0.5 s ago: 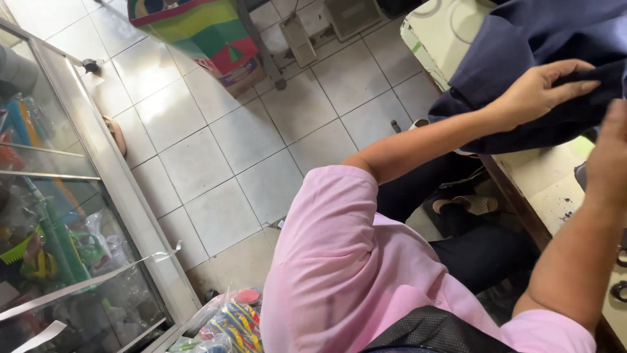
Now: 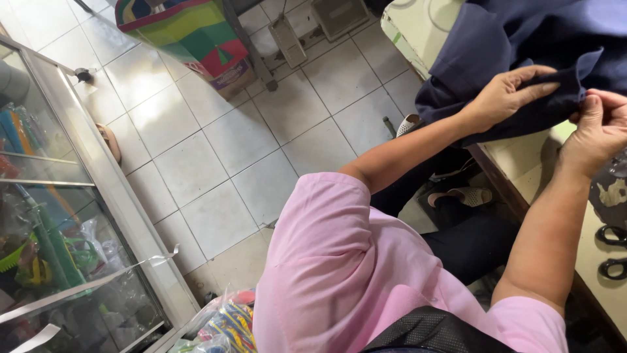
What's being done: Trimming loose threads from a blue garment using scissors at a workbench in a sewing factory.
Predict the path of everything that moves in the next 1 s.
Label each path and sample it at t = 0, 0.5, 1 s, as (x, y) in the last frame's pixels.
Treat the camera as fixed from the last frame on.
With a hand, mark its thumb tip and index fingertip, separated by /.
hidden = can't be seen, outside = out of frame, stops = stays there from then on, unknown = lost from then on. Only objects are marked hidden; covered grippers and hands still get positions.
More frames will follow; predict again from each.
navy blue garment: (524, 54) (522, 76) hidden
right hand: (596, 91)/(593, 93) (602, 139)/(590, 143) (607, 223)/(616, 206)

